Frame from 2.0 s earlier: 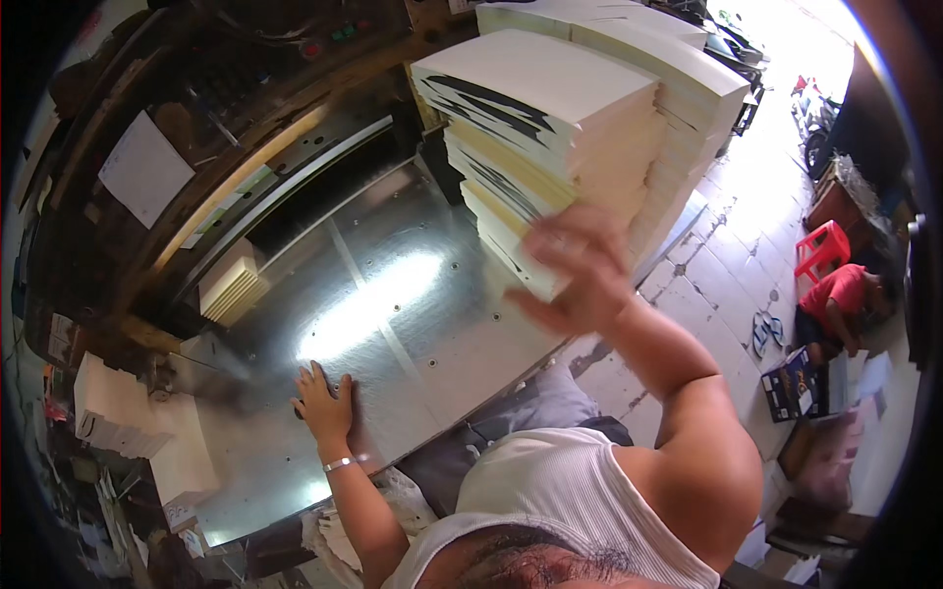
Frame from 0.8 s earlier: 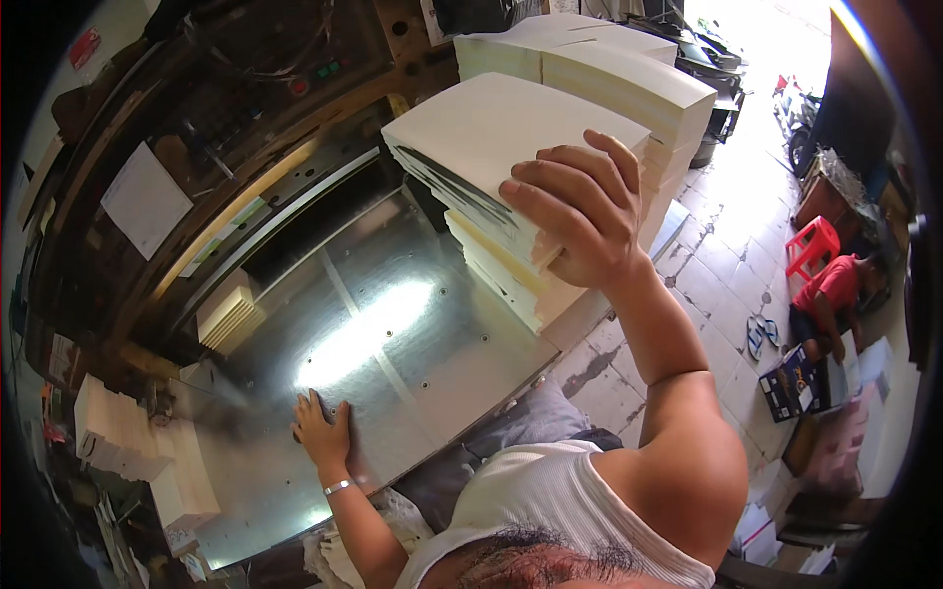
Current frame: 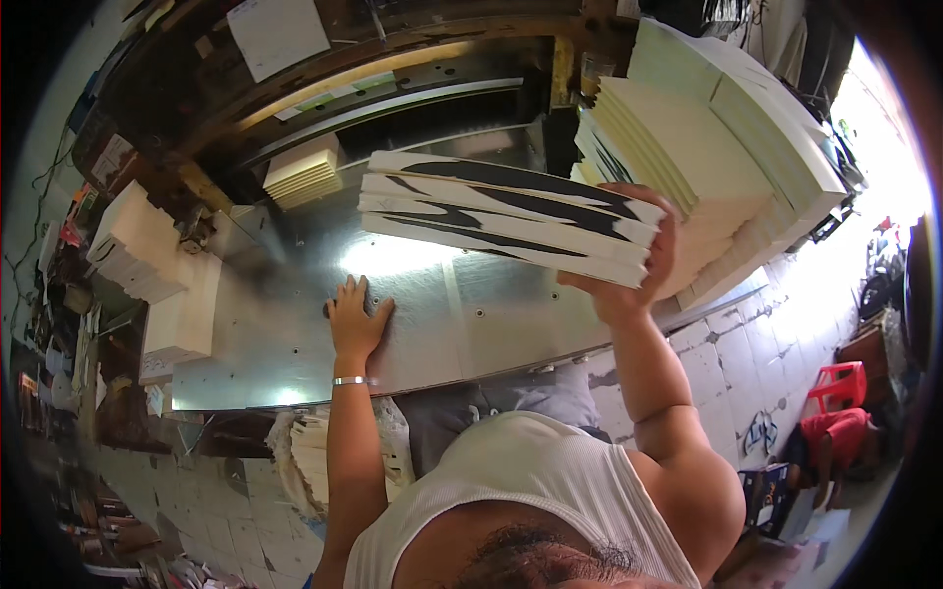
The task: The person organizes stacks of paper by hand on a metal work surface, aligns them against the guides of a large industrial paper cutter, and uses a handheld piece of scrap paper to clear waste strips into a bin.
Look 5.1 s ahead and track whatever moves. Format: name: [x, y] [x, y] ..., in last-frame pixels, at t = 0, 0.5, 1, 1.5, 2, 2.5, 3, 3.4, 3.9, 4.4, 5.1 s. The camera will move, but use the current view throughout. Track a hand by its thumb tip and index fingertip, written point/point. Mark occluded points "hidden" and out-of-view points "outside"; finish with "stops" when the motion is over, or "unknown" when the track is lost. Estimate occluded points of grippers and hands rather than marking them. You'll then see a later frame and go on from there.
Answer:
stack of paper pads with black-streaked edge: [508, 215] [491, 243] [451, 307] [479, 308] [455, 336] [457, 329] [451, 333] [448, 337] [460, 331] [446, 311] [454, 307]
left hand: [391, 303]/[361, 278] [395, 301]/[394, 277] [447, 322]/[432, 307] [447, 362]/[452, 283] [424, 376]/[388, 329] [433, 360]/[388, 318] [435, 371]/[385, 324] [431, 374]/[412, 350] [434, 373]/[400, 331] [425, 341]/[394, 321] [435, 342]/[408, 319]
right hand: [548, 278]/[621, 188] [522, 290]/[570, 218] [473, 401]/[469, 354] [502, 329]/[502, 258] [512, 337]/[522, 290] [503, 347]/[526, 284] [491, 354]/[515, 280] [512, 349]/[530, 308] [541, 331]/[543, 299] [547, 235]/[559, 208] [497, 337]/[514, 285]

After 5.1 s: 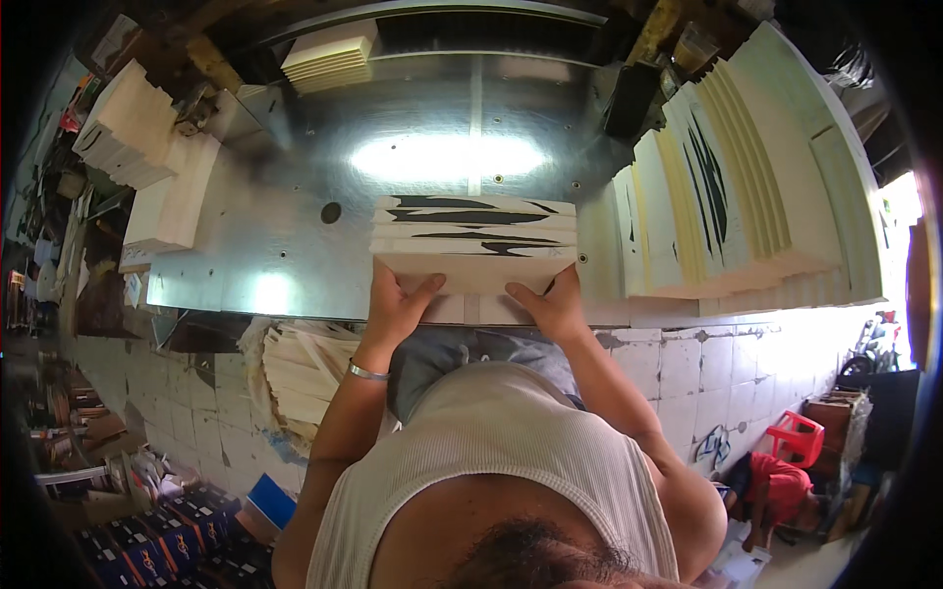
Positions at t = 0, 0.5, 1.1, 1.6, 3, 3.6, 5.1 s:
stack of paper pads with black-streaked edge: [473, 241] [477, 254] [472, 256] [470, 260] [444, 247] [550, 260] [484, 267]
left hand: [443, 275]/[417, 241] [439, 295]/[416, 266] [443, 294]/[429, 259] [445, 300]/[433, 267] [541, 298]/[580, 229] [547, 310]/[569, 191] [454, 309]/[444, 278]
right hand: [511, 284]/[544, 233] [516, 291]/[535, 261] [513, 296]/[541, 240] [508, 303]/[530, 247] [513, 298]/[532, 248] [554, 297]/[581, 230] [548, 291]/[565, 207]

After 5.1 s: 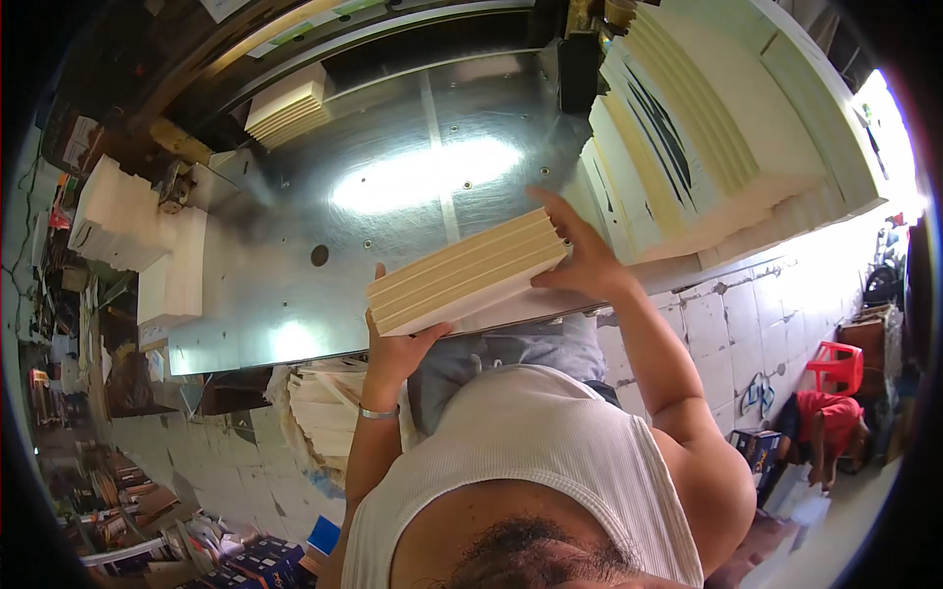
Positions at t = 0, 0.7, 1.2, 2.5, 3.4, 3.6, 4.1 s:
stack of paper pads with black-streaked edge: [469, 274] [473, 279] [489, 278] [505, 289] [451, 290] [452, 286] [459, 293]
left hand: [451, 321]/[434, 293] [451, 323]/[432, 292] [451, 323]/[432, 280] [458, 322]/[440, 276] [461, 327]/[439, 272] [458, 322]/[439, 270] [465, 330]/[447, 279]
right hand: [536, 282]/[532, 197] [525, 302]/[522, 267] [531, 305]/[531, 281] [548, 316]/[549, 286] [489, 313]/[462, 256] [488, 310]/[468, 256] [494, 318]/[478, 268]

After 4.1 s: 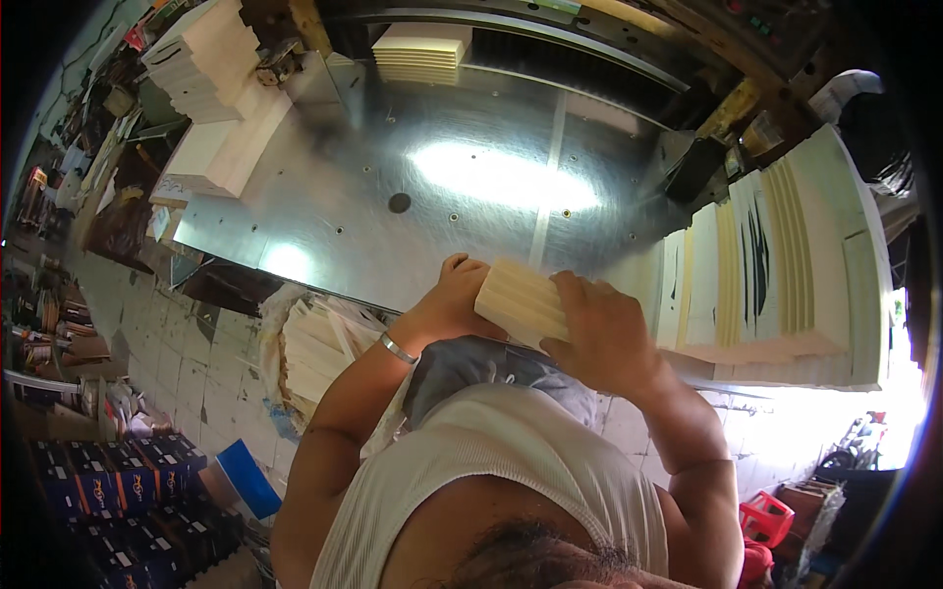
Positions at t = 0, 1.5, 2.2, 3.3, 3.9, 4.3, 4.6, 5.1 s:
stack of paper pads with black-streaked edge: [526, 305] [535, 313] [541, 306] [540, 307] [592, 288] [641, 221] [698, 208] [644, 216]
left hand: [505, 339]/[512, 286] [508, 340]/[517, 290] [514, 337]/[524, 285] [514, 338]/[524, 287] [518, 251]/[523, 225] [528, 347]/[547, 260] [615, 339]/[604, 266] [547, 326]/[534, 254]
right hand: [555, 343]/[565, 293] [569, 347]/[576, 299] [573, 343]/[588, 300] [573, 344]/[585, 302] [641, 310]/[630, 247] [698, 275]/[666, 222] [730, 313]/[714, 239] [725, 326]/[730, 264]

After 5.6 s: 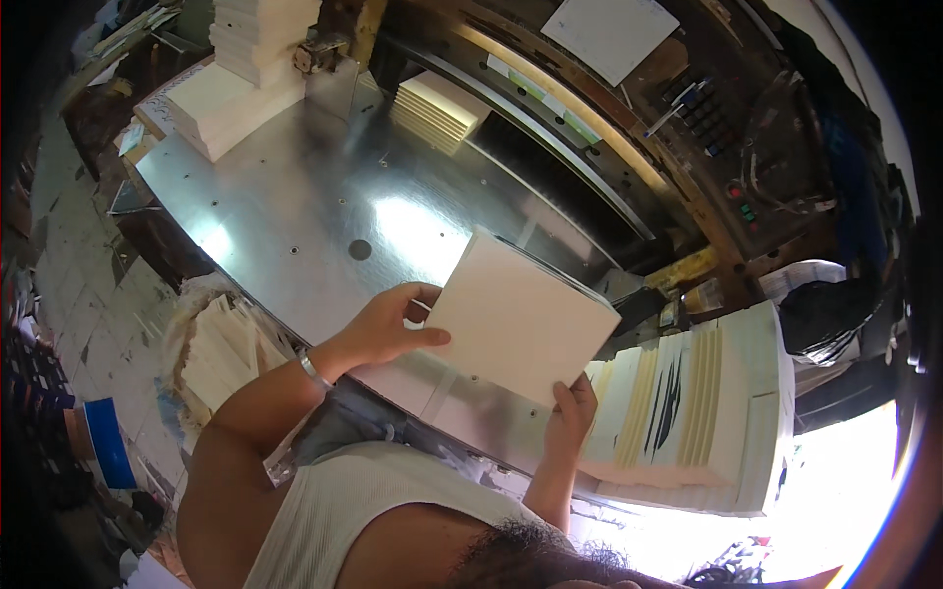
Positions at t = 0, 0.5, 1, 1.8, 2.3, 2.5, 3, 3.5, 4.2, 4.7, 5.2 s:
stack of paper pads with black-streaked edge: [522, 317] [520, 264] [525, 179] [523, 160] stops
left hand: [444, 340]/[445, 302] [486, 249]/[470, 204] [533, 177]/[483, 175] [549, 148]/[496, 152] [546, 148]/[491, 150] [548, 149]/[493, 150] [546, 152]/[494, 152] [529, 132]/[531, 134] [510, 132]/[508, 147] [508, 131]/[513, 146] [511, 132]/[499, 145]
right hand: [557, 383]/[562, 360] [559, 308]/[551, 314] [563, 213]/[557, 222] [571, 183]/[563, 186] [570, 183]/[559, 184] [572, 182]/[562, 184] [554, 189]/[558, 187] [530, 188]/[544, 182] [521, 180]/[537, 189] [525, 186]/[542, 185] [527, 190]/[540, 187]

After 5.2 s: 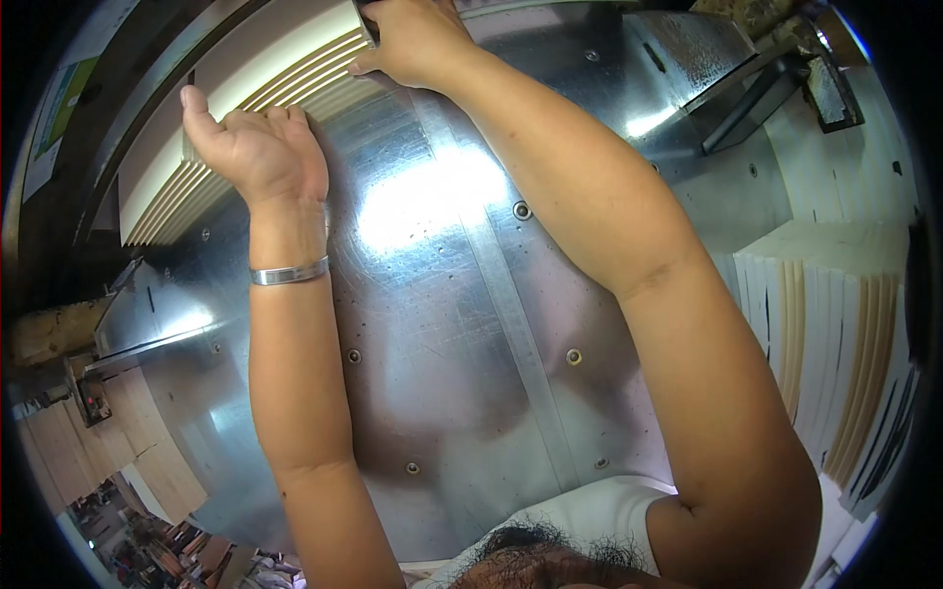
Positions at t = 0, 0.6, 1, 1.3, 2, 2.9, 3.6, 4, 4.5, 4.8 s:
stack of paper pads with black-streaked edge: [280, 68] [276, 66] [247, 108] [252, 99] [258, 97] [254, 93] [209, 140] [246, 88] [280, 83] [280, 83]
left hand: [191, 95]/[245, 87] [191, 93]/[240, 89] [213, 86]/[236, 56] [237, 38]/[254, 86] [257, 21]/[250, 101] [279, 12]/[279, 85] [268, 31]/[275, 89] [271, 49]/[291, 43] [446, 254]/[375, 188] [513, 392]/[449, 342]
right hand: [358, 62]/[369, 31] [348, 61]/[365, 28] [341, 47]/[376, 22] [375, 23]/[397, 3] [390, 21]/outside [379, 21]/[406, 0] [465, 263]/[450, 119] [440, 322]/[428, 186] [410, 278]/[407, 176] [436, 278]/[431, 191]

